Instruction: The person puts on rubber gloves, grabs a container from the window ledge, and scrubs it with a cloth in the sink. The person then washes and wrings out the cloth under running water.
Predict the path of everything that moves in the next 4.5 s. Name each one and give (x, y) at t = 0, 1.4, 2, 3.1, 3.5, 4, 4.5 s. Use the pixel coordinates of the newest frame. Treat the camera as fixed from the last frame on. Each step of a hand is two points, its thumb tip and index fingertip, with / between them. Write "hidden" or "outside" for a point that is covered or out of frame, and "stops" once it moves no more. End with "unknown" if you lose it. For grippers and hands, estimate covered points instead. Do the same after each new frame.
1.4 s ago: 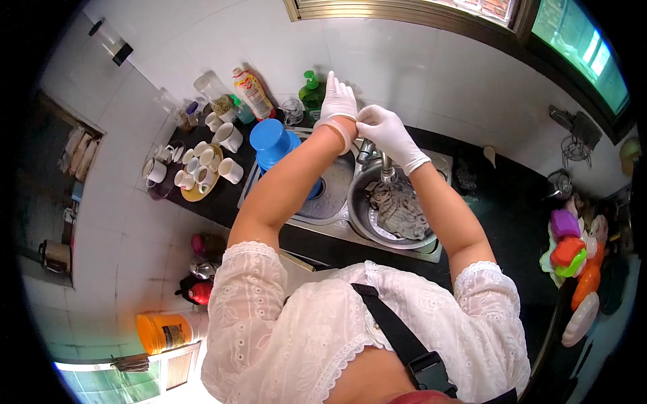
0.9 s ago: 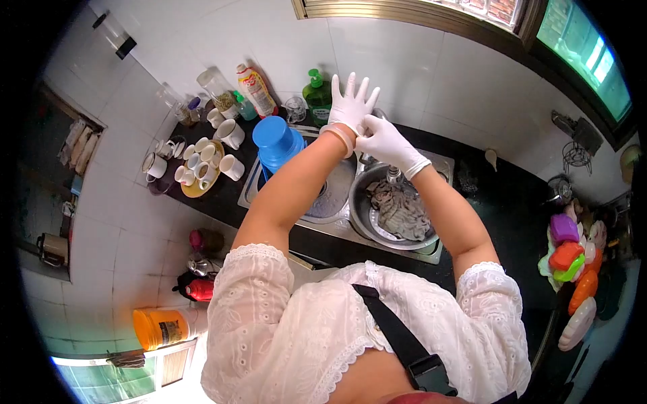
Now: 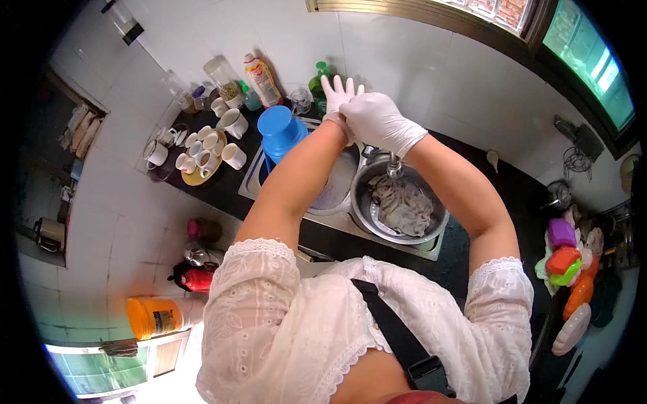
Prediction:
left hand: (353, 125)/(362, 86) (274, 57)/(307, 32) (306, 57)/(327, 40) (304, 59)/(366, 42) (325, 62)/(370, 38) (378, 108)/(420, 111) (371, 182)/(376, 180)
right hand: (353, 119)/(356, 114) (330, 131)/(334, 138) (327, 119)/(314, 122) (381, 98)/(361, 93) (372, 102)/(354, 88) (408, 127)/(386, 118) (429, 199)/(420, 201)

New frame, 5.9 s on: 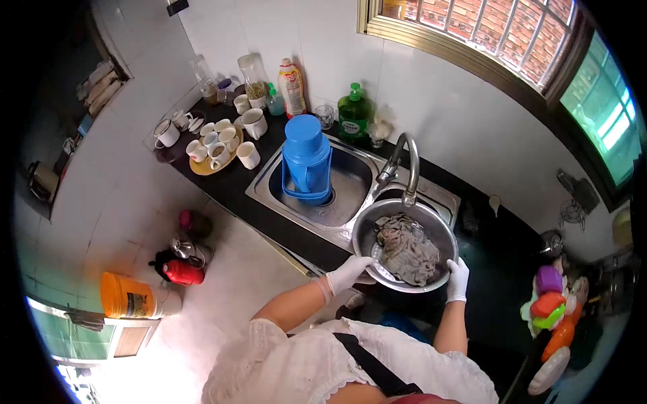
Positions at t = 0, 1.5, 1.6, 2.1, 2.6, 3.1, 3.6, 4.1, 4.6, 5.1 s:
yellow plastic jar: (394, 8) (394, 8) (394, 8) (394, 8) (394, 8) (394, 8) (401, 13) outside (450, 245) (454, 237)
black jar lid: hidden outside outside outside outside outside outside outside (450, 219) (420, 202)
round steel basin: (405, 245) (403, 229) stops
metal-framed sliding window panel: (475, 30) (471, 2) (474, 5) (480, 7) (497, 24) stops
left hand: (373, 263)/(377, 265) (374, 2)/outside (375, 4)/(376, 2) (395, 11)/(396, 5) outside (406, 0)/outside outside outside (440, 238)/(473, 194) (430, 192)/(432, 196)
right hand: (448, 261)/(446, 253) (459, 245)/(455, 246) (458, 252)/(453, 253) (452, 249)/(449, 248) (453, 248)/(448, 247) (454, 247)/(450, 246) (455, 248)/(450, 247) (483, 238)/(487, 235) (470, 236)/(454, 215) (477, 244)/(462, 226)

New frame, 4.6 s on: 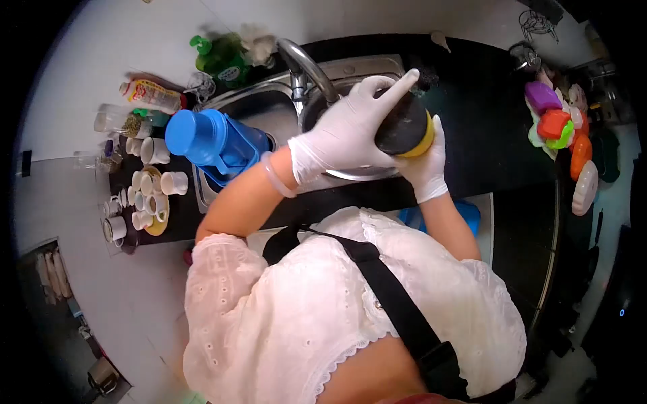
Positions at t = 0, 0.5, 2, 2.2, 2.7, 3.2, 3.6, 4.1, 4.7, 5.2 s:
yellow plastic jar: (421, 139) (418, 114) (413, 110) (407, 114) (412, 112) (408, 132) (405, 144) (345, 47) hidden (163, 19)
black jar lid: (401, 123) (349, 115) (312, 156) (318, 156) (350, 134) (392, 120) (386, 133) (266, 41) hidden (102, 40)
left hand: (403, 156)/(414, 75) (351, 101)/(359, 95) (310, 145)/(318, 141) (317, 144)/(325, 143) (363, 143)/(349, 109) (404, 142)/(407, 94) (395, 168)/(429, 129) (310, 76)/outside unknown
right hand: (439, 114)/(403, 99) (452, 114)/(421, 100) (436, 99)/(414, 97) (432, 98)/(415, 99) (435, 108)/(406, 102) (424, 113)/(397, 103) (414, 108)/(378, 100) (408, 72)/(352, 71) (406, 119)/(393, 120) (402, 122)/(395, 120)

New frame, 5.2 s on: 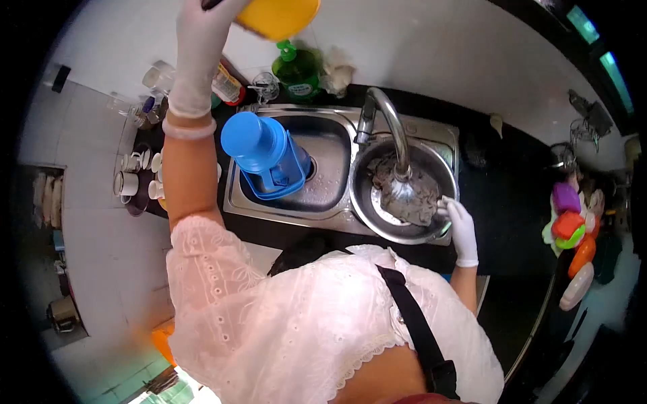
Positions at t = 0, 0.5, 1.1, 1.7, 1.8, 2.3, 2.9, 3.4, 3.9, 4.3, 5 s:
yellow plastic jar: (280, 15) (392, 49) (336, 188) (342, 194) (342, 194) (350, 201) (391, 197) (420, 219) (432, 224) (404, 217) (443, 212)
black jar lid: (212, 3) (359, 20) (304, 183) (312, 192) (312, 191) (322, 196) (370, 197) (411, 212) (420, 219) (395, 205) (429, 217)
grey cloth: (406, 192) (406, 192) (406, 192) (406, 192) (406, 192) (405, 200) (422, 208) (418, 198) (434, 221) (425, 198) (444, 196)
left hand: outside (363, 27)/(357, 11) (321, 189)/(302, 164) (330, 197)/(306, 172) (329, 197)/(306, 173) (336, 199)/(321, 180) (388, 202)/(363, 180) (418, 229)/(409, 193) (418, 235)/(431, 198) (417, 210)/(402, 188) (434, 228)/(438, 194)
right hand: (450, 204)/(443, 199) (445, 216)/(440, 210) (410, 158)/(417, 153) (375, 143)/(371, 147) (389, 142)/(382, 146) (398, 196)/(400, 186) (425, 204)/(428, 198) (412, 186)/(407, 189) (426, 191)/(416, 193) (422, 204)/(427, 194) (446, 187)/(433, 185)

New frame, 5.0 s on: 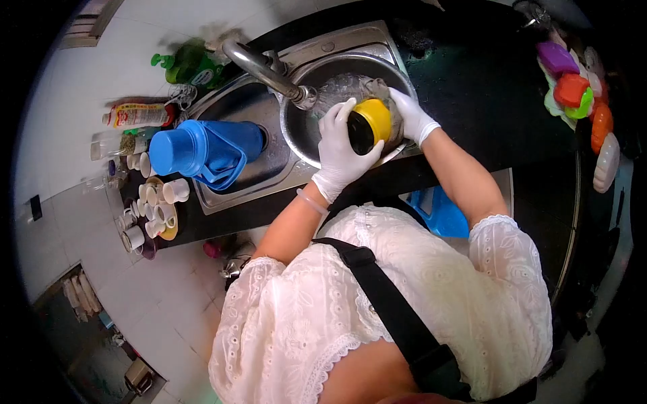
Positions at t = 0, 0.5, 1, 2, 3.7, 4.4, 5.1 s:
yellow plastic jar: (375, 119) (372, 112) (358, 136) (360, 132) (367, 146) (371, 121) (378, 102)
black jar lid: (359, 132) (366, 122) (363, 116) (363, 121) (361, 116) (363, 83) (406, 89)
grey cloth: (384, 99) (374, 103) (375, 108) (339, 90) (300, 130) stops
left hand: (377, 142)/(353, 101) (379, 139)/(351, 90) (370, 141)/(341, 93) (364, 138)/(346, 103) (362, 153)/(344, 104) (377, 138)/(356, 94) (387, 132)/(352, 82)
right hand: (382, 88)/(366, 92) (387, 92)/(371, 92) (381, 90)/(374, 91) (352, 95)/(357, 88) (350, 97)/(339, 101) (360, 106)/(367, 64) (383, 112)/(411, 67)

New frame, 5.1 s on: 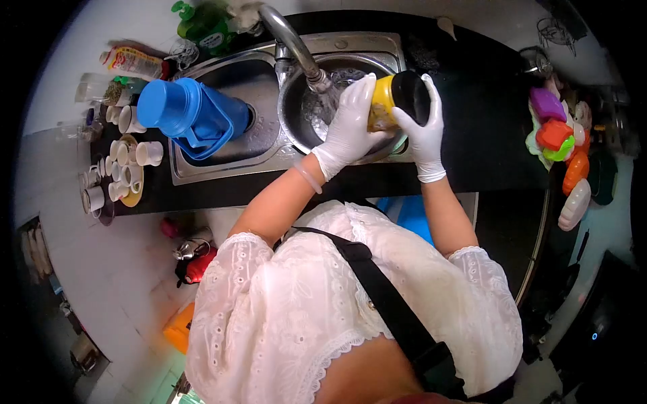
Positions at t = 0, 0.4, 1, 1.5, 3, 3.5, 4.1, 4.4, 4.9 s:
yellow plastic jar: (382, 104) (347, 122) (309, 115) (353, 115) (438, 94) stops
black jar lid: (410, 98) (378, 110) (316, 90) (374, 99) (458, 90) stops
grey cloth: (332, 104) (332, 104) (332, 104) (332, 104) (332, 104) (332, 104) (328, 106) (303, 101) (316, 107)
left hand: (390, 131)/(373, 77) (330, 95)/(361, 99) (297, 93)/(318, 90) (337, 99)/(350, 105) (305, 129)/(307, 135) (307, 133)/(308, 130) (316, 99)/(325, 103) (308, 92)/(330, 96) (322, 99)/(338, 102)
right hand: (395, 110)/(427, 78) (364, 136)/(391, 81) (310, 115)/(325, 66) (360, 119)/(390, 73) (399, 99)/(413, 92) (404, 103)/(409, 106) (337, 105)/(344, 90) (320, 132)/(321, 117) (323, 98)/(326, 101)

